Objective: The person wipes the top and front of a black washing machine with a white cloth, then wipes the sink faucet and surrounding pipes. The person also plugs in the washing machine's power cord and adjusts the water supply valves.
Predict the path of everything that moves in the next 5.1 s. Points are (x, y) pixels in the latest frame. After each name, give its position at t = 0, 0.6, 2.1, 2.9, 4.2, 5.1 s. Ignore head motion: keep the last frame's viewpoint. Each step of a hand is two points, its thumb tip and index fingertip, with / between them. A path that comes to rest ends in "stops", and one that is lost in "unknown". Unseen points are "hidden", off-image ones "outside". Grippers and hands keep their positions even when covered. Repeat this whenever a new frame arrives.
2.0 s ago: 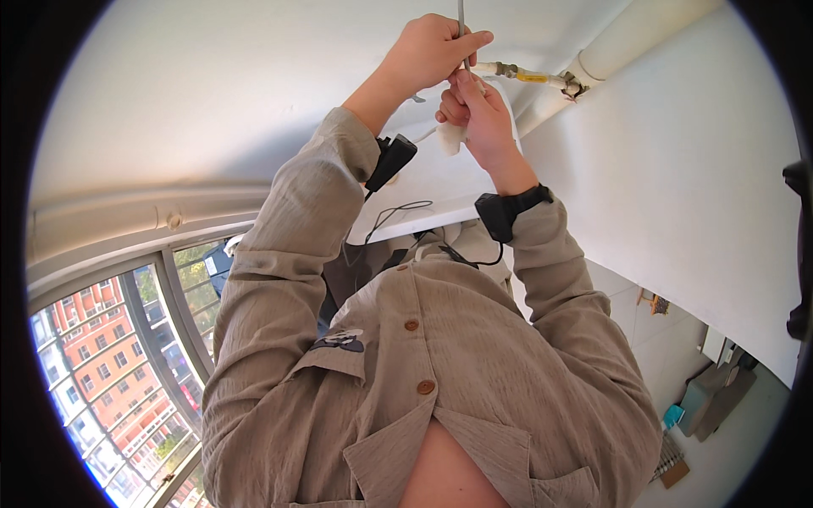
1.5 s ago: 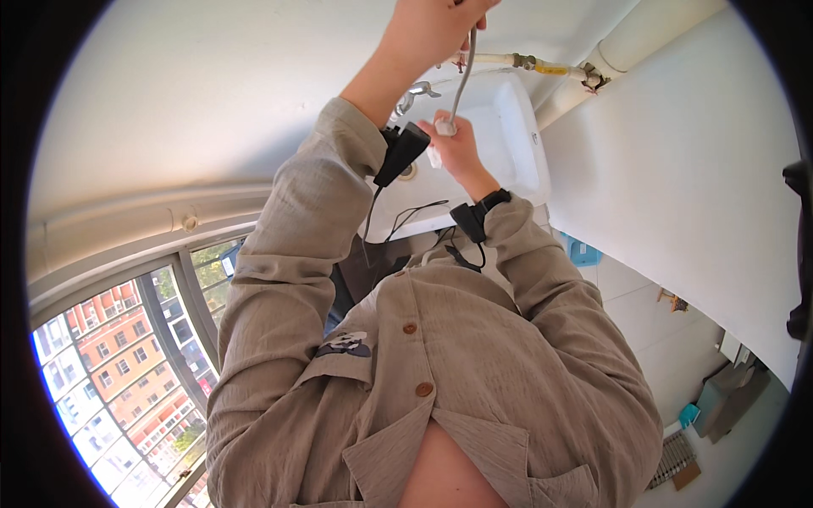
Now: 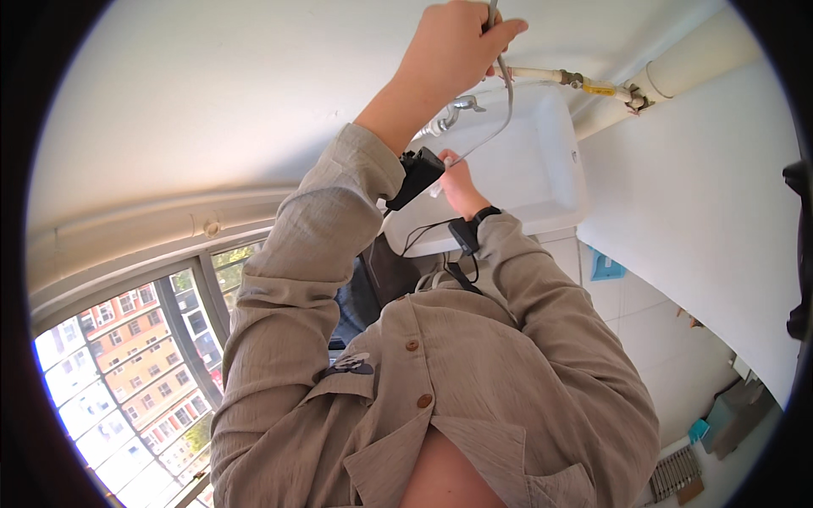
white cleaning cloth: (440, 180) (510, 158) (472, 147) (476, 192) (382, 198) (363, 210)
grey power cord: (511, 102) (518, 92) (535, 80) (535, 80) (485, 100) (458, 107)
left hand: (522, 26)/(497, 49) (504, 37)/(493, 60) (480, 184)/(475, 172) (444, 251)/(447, 248) (413, 241)/(418, 237) (411, 242)/(416, 237)
right hand: (422, 162)/(439, 166) (508, 141)/(519, 118) (503, 175)/(498, 163) (482, 186)/(480, 177) (393, 195)/(391, 195) (373, 208)/(370, 206)

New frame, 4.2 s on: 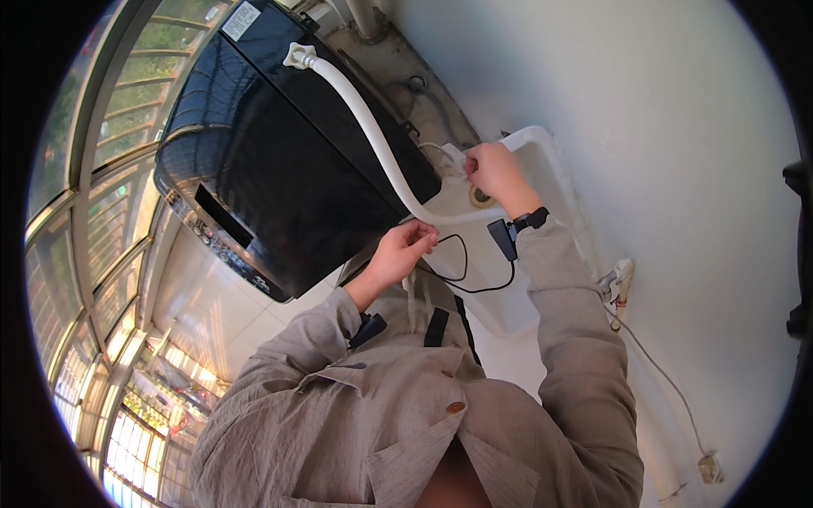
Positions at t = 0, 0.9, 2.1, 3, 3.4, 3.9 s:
white cleaning cloth: (455, 157) (433, 140) (471, 171) (571, 215) (597, 250) (602, 240)
grey power cord: (610, 312) (612, 314) (610, 316) (590, 247) (607, 281) (607, 272)
left hand: (433, 238)/(436, 235) (430, 236)/(434, 233) (440, 265)/(441, 263) (471, 160)/(470, 160) (465, 152)/(466, 152) (582, 225)/(570, 216)
right hand: (466, 173)/(465, 169) (442, 157)/(443, 151) (474, 177)/(480, 172) (575, 221)/(578, 211) (601, 258)/(604, 249) (608, 248)/(608, 241)

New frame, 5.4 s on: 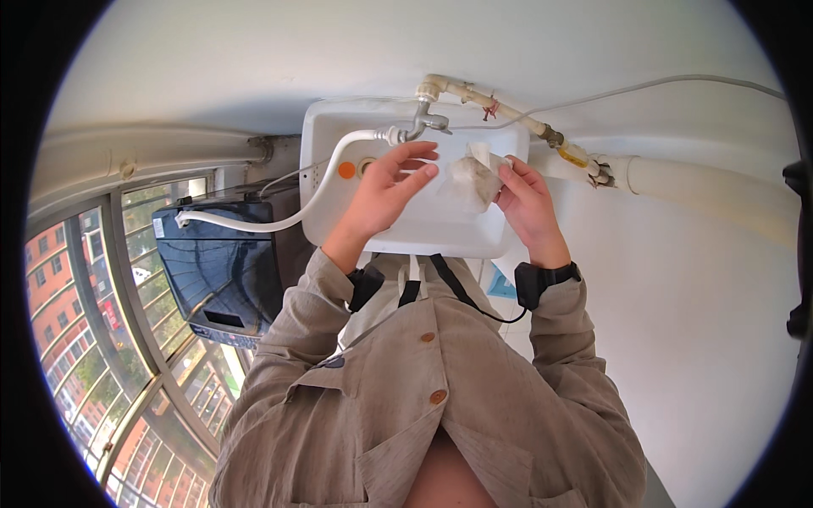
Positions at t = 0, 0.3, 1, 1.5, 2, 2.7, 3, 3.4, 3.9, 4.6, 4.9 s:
white cleaning cloth: (475, 178) (470, 182) (411, 117) (411, 112) (413, 105) (520, 118) (528, 119) (498, 113) (499, 113) (491, 106) (520, 133)
left hand: (431, 167)/(434, 153) (456, 187)/(453, 182) (410, 143)/(401, 129) (413, 143)/(406, 131) (415, 143)/(408, 133) (405, 146)/(400, 131) stops
right hand: (506, 164)/(488, 171) (504, 168)/(487, 171) (444, 134)/(431, 123) (438, 122)/(424, 113) (440, 119)/(422, 115) (527, 131)/(523, 116) (532, 132)/(529, 117) (500, 123)/(504, 114) (498, 123)/(507, 114) (492, 116)/(504, 110) (508, 128)/(518, 131)

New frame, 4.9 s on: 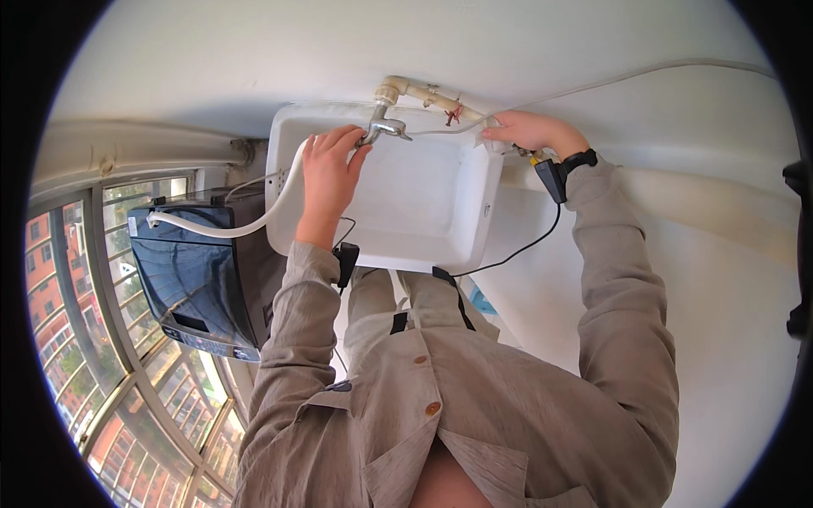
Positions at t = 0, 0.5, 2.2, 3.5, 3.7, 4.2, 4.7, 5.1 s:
white cleaning cloth: (492, 140) (498, 123) (465, 107) (422, 90) (430, 99) (429, 94) (432, 102) (427, 92)
left hand: (366, 147)/(361, 134) (366, 148)/(361, 133) (369, 147)/(363, 133) (379, 155)/(376, 142) stops
right hand: (478, 135)/(491, 138) (498, 137)/(503, 126) (479, 118)/(475, 115) (432, 108)/(420, 91) (436, 113)/(429, 96) (438, 108)/(426, 92) (449, 114)/(446, 108) (431, 112)/(425, 100)

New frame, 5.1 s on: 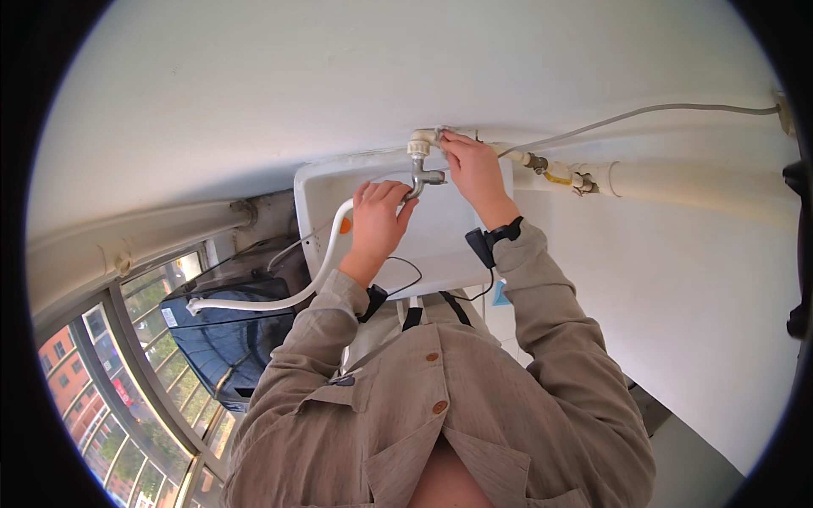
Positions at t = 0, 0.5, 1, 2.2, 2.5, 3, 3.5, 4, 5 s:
white cleaning cloth: (443, 135) (463, 135) (471, 138) (416, 152) (438, 144) (414, 157) (438, 146) (439, 139) (422, 140)
right hand: (452, 153)/(444, 143) (473, 150)/(468, 142) (466, 145)/(468, 139) (428, 154)/(424, 145) (456, 152)/(453, 143) (424, 162)/(418, 157) (429, 147)/(428, 142) (435, 147)/(436, 142) (423, 148)/(423, 145)

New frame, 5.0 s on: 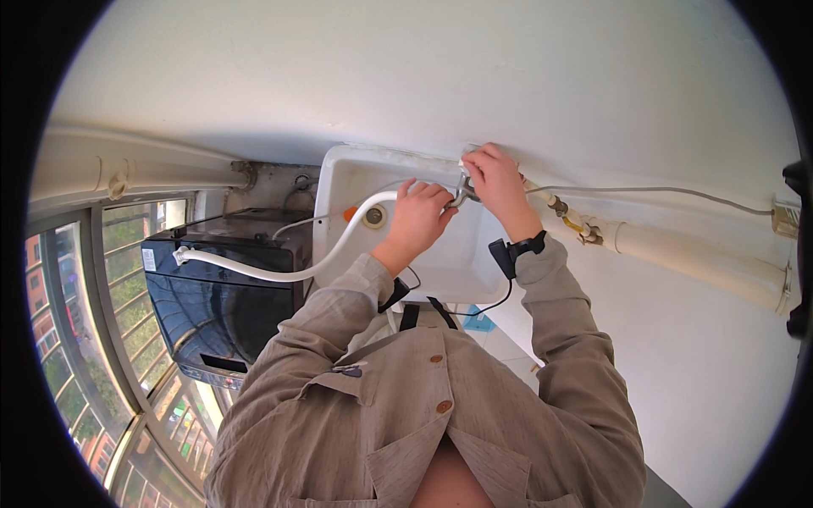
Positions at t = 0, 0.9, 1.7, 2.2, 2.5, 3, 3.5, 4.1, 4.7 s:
white cleaning cloth: (470, 156) (475, 202) (460, 157) (452, 160) (414, 188) (478, 165) (500, 166) (522, 170) (509, 167)
left hand: (452, 211)/(448, 204) (465, 218)/(466, 205) (452, 167)/(459, 164) (443, 162)/(448, 157) (413, 172)/(415, 164) (473, 173)/(479, 166) (496, 174)/(497, 175) (514, 183)/(517, 182) (506, 178)/(507, 177)
right hand: (469, 164)/(469, 161) (474, 213)/(475, 211) (471, 246)/(472, 239) (488, 250)/(488, 243) (495, 254)/(496, 248) (494, 253)/(495, 247) (499, 257)/(500, 252) (504, 260)/(506, 253) (506, 263)/(509, 258)

